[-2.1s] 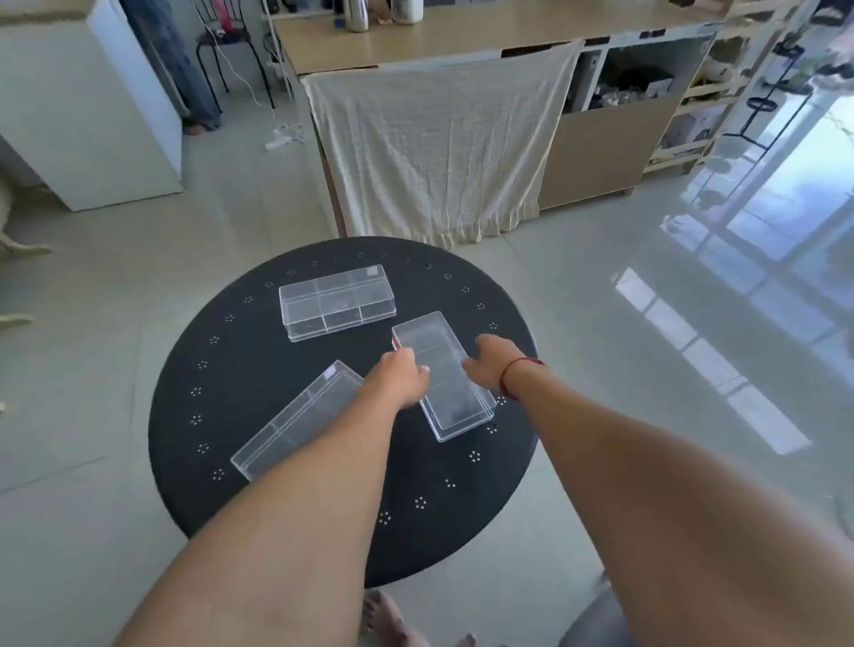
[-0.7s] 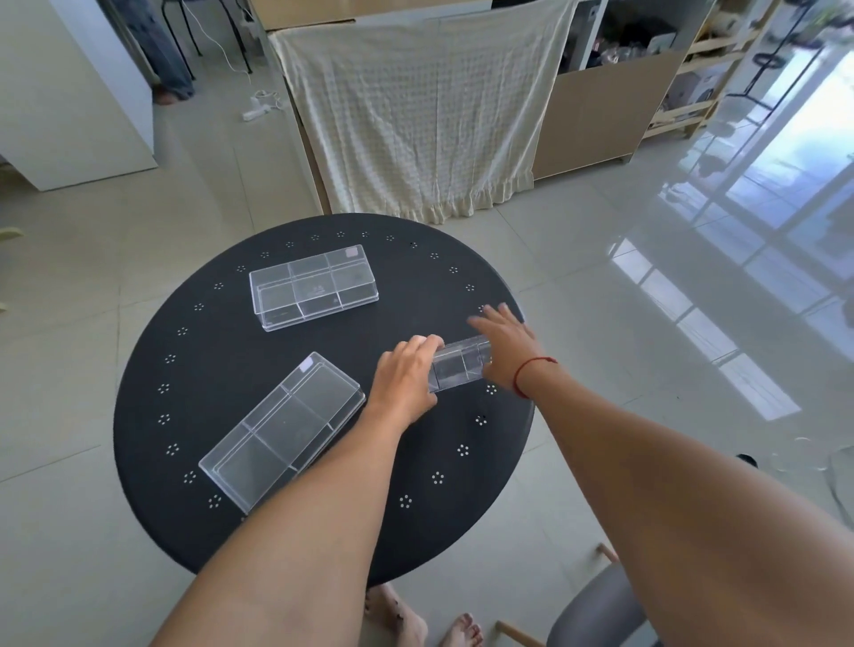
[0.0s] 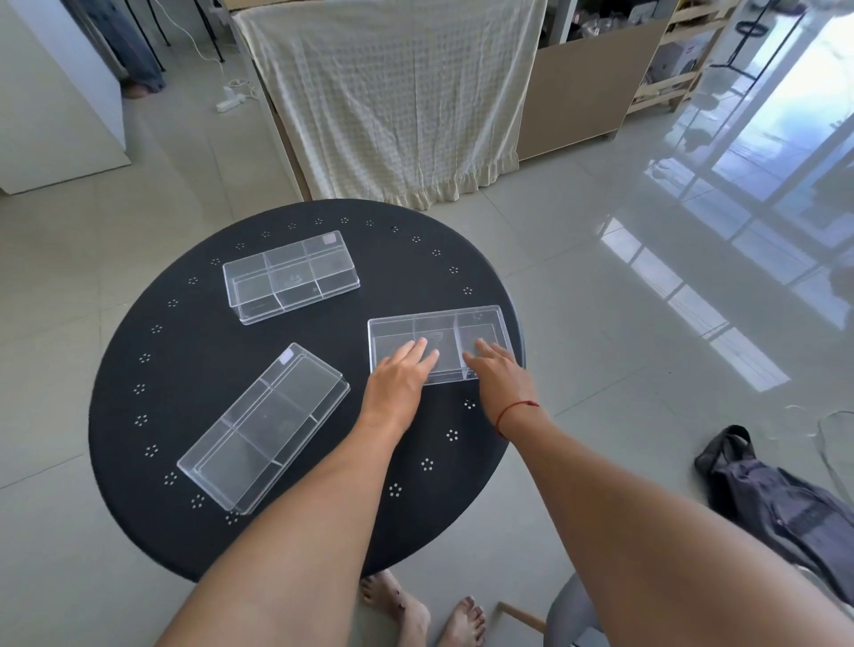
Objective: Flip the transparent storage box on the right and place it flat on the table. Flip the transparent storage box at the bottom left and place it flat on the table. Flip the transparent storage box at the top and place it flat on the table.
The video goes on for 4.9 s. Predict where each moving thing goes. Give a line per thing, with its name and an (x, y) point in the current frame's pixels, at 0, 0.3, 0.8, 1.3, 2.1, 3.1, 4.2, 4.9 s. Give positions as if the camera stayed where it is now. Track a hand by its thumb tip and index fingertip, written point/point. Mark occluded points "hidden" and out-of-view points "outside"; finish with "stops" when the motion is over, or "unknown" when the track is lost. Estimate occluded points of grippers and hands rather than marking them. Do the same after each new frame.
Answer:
clear plastic divided storage box: (264, 428) (264, 428) (256, 431) (255, 419) (244, 386) (259, 411) (270, 422) (270, 422)
left hand: (403, 371)/(436, 336) (385, 360)/(381, 326) (220, 446)/(158, 454) (203, 417)/(179, 437) (165, 360)/(153, 369) (195, 420)/(188, 410) (226, 362)/(196, 349) (241, 279)/(202, 275)
right hand: (490, 380)/(467, 348) (451, 351)/(442, 329) (297, 392)/(309, 364) (295, 387)/(330, 375) (280, 338)/(316, 334) (302, 388)/(322, 369) (289, 350)/(310, 326) (308, 267)/(335, 251)

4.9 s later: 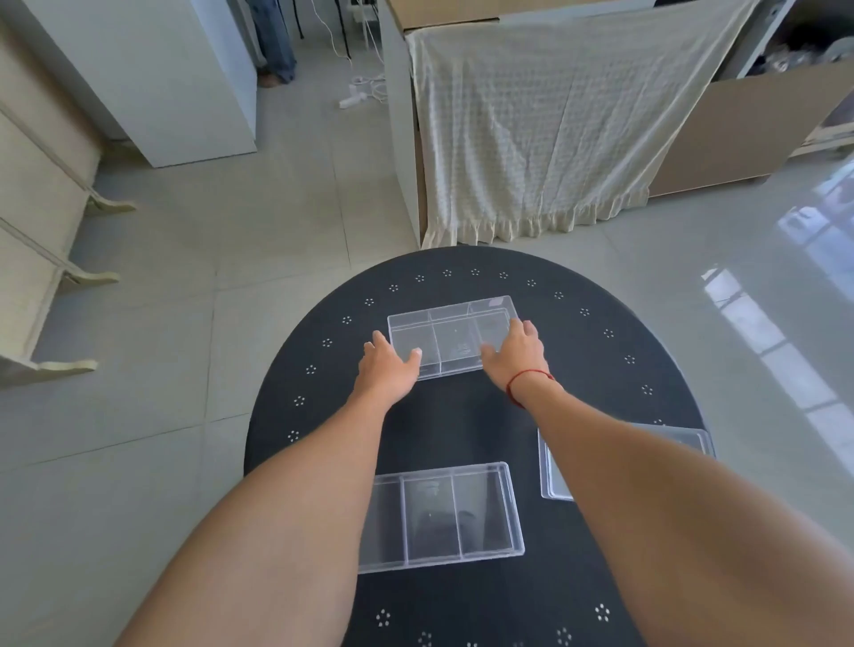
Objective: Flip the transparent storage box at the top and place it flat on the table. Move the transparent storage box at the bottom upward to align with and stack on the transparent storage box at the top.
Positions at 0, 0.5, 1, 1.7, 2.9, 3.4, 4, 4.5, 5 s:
clear plastic divided storage box: (454, 337) (455, 368) (457, 352) (459, 344) (440, 357) (414, 316) (412, 295) stops
left hand: (416, 347)/(371, 329) (419, 341)/(377, 355) (408, 330)/(389, 336) (435, 363)/(413, 324) (427, 362)/(410, 337) (397, 317)/(386, 297) (397, 296)/(385, 277) (390, 296)/(378, 283) (397, 440)/(374, 411)
right hand: (487, 345)/(511, 325) (500, 339)/(526, 355) (495, 322)/(507, 329) (510, 314)/(523, 320) (462, 368)/(461, 348) (434, 325)/(431, 306) (431, 304)/(427, 277) (432, 297)/(435, 271) (456, 437)/(473, 407)

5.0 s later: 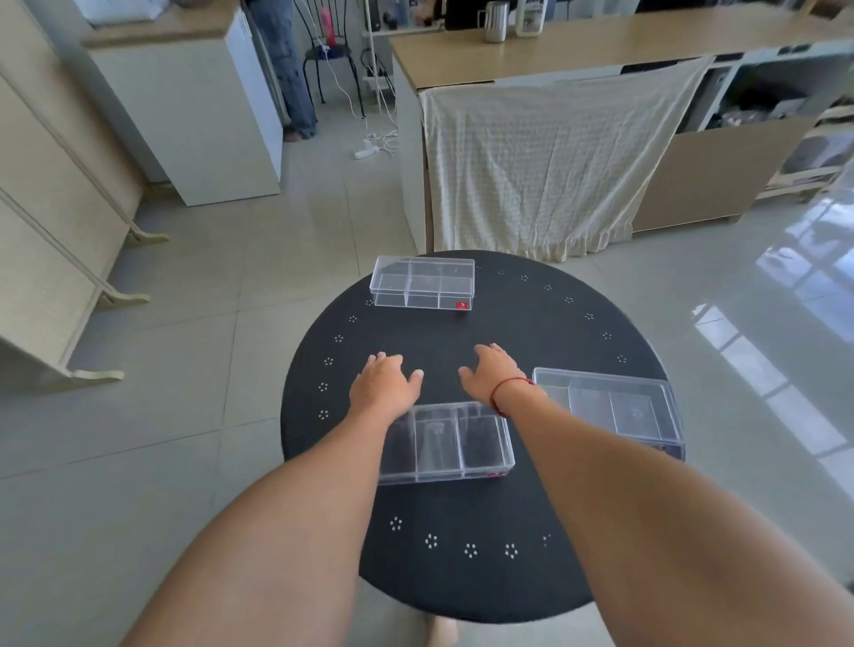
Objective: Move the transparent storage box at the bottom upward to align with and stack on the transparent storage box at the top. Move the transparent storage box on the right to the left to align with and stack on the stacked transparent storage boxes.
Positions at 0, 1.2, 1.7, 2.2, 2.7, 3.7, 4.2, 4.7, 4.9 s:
clear plastic divided storage box: (607, 410) (607, 410) (607, 410) (607, 410) (607, 410) (607, 410) (600, 407) (462, 380) (424, 379)
clear plastic divided storage box: (438, 442) (413, 345) (417, 337) (419, 325) (419, 318) stops
left hand: (417, 369)/(398, 355) (386, 334)/(355, 335) (398, 332)/(368, 310) (388, 324)/(384, 314) (387, 317)/(384, 306) (460, 313)/(448, 302) (564, 389)/(533, 390) (442, 371)/(401, 372) (406, 374)/(362, 363)
right hand: (464, 369)/(477, 353) (445, 344)/(467, 341) (447, 340)/(450, 322) (442, 337)/(445, 310) (445, 330)/(445, 302) (514, 323)/(517, 308) (630, 406)/(674, 398) (494, 374)/(526, 368) (461, 378)/(493, 368)

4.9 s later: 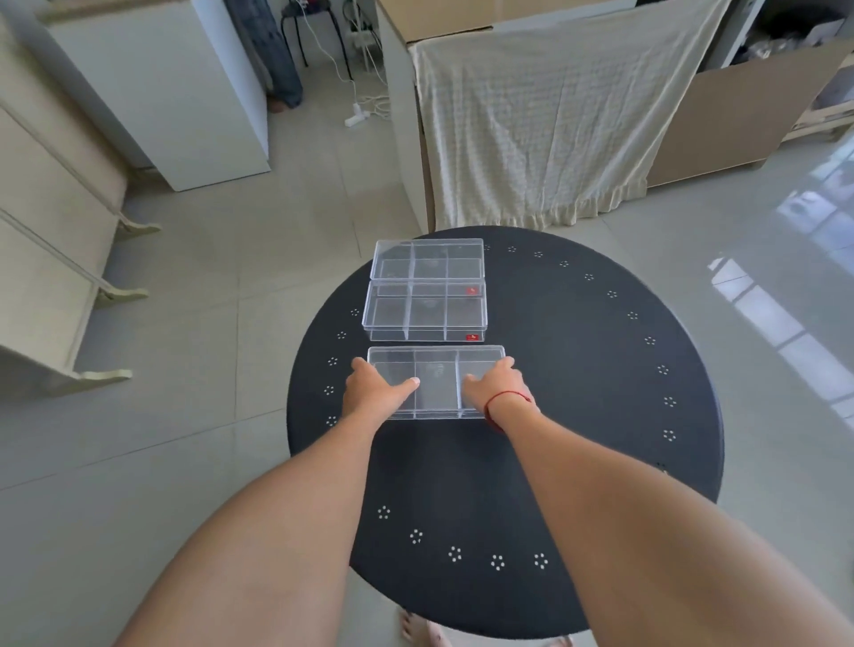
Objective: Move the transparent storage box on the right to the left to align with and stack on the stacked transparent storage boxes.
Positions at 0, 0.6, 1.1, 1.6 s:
clear plastic divided storage box: (436, 382) (420, 368) (419, 360) (421, 360)
left hand: (416, 378)/(368, 367) (392, 363)/(387, 362) (396, 356)/(389, 344) (429, 336)/(412, 328)
right hand: (476, 378)/(510, 363) (447, 372)/(456, 345) (444, 364)/(458, 336) (475, 352)/(483, 325)

